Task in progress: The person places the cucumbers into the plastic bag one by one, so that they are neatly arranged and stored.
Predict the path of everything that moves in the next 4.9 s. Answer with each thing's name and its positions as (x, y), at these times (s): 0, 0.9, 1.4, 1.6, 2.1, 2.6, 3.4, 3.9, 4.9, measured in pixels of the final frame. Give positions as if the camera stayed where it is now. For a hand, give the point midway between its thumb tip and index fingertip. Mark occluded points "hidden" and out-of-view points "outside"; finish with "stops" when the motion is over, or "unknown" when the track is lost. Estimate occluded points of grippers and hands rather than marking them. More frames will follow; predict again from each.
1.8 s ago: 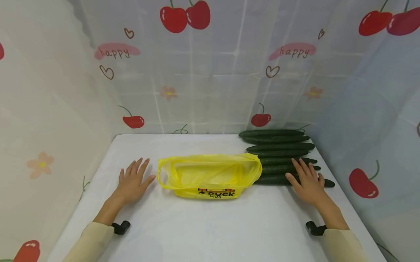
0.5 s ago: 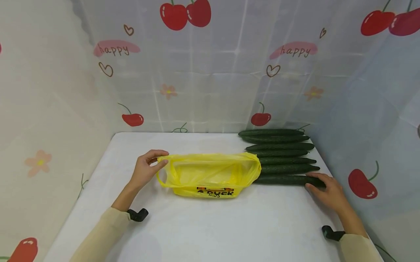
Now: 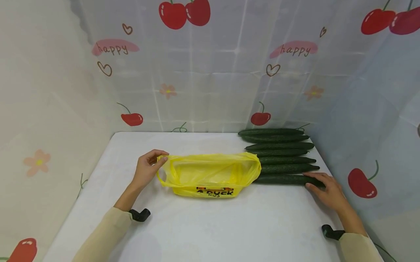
long dark green cucumber: (291, 179) (292, 181) (295, 184) (297, 182) (304, 177) (299, 168) (274, 163) (262, 164) (230, 163)
right hand: (308, 180) (311, 183) (314, 186) (317, 186) (327, 183) (321, 175) (294, 167) (282, 166) (249, 163)

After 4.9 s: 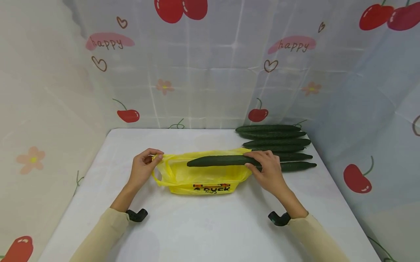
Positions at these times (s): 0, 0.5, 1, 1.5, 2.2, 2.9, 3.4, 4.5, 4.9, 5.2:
long dark green cucumber: (228, 160) (219, 160) (212, 161) (209, 166) (210, 166) stops
right hand: (246, 160) (234, 160) (225, 160) (222, 166) (229, 167) (238, 163) (232, 173) (279, 158) (296, 160) (295, 163)

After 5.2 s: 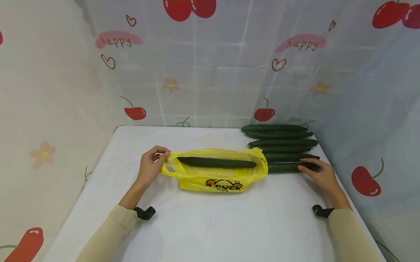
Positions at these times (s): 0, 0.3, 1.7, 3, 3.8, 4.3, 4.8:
dark green cucumber: (289, 167) (289, 168) (291, 170) (299, 161) (275, 157) (257, 158) (235, 162)
right hand: (301, 163) (298, 167) (303, 171) (315, 165) (289, 160) (271, 159) (249, 161)

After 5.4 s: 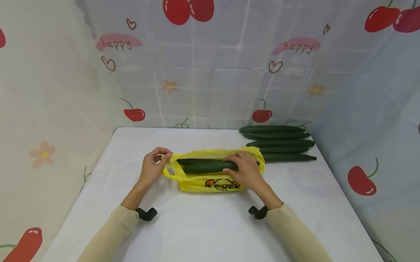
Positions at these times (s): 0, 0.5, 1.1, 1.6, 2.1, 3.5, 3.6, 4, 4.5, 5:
dark green cucumber: (284, 157) (284, 157) (284, 157) (284, 157) (284, 157) (285, 160) (286, 160) (290, 161) (295, 161) (294, 158)
right hand: (225, 166) (219, 167) (220, 172) (222, 170) (246, 162) (287, 160) (287, 161) (292, 162) (305, 164) (306, 162)

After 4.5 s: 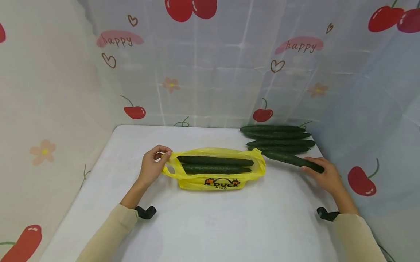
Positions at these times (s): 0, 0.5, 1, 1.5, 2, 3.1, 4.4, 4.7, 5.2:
dark green cucumber: (295, 161) (295, 158) (279, 157) (254, 163) (226, 167) (214, 167) stops
right hand: (305, 164) (306, 162) (287, 161) (261, 164) (232, 167) (219, 176) (255, 172) (263, 173) (265, 162)

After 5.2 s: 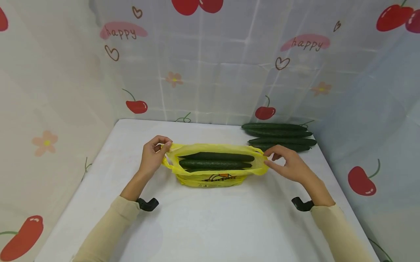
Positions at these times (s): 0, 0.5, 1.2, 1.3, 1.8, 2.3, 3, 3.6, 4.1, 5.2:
short dark green cucumber: (282, 147) (283, 148) (280, 152) (280, 152) (278, 153) (284, 151) (282, 146) (254, 148) (226, 157) (209, 153)
right hand: (267, 160) (289, 147) (288, 152) (288, 151) (288, 153) (295, 154) (294, 150) (267, 152) (242, 159) (221, 153)

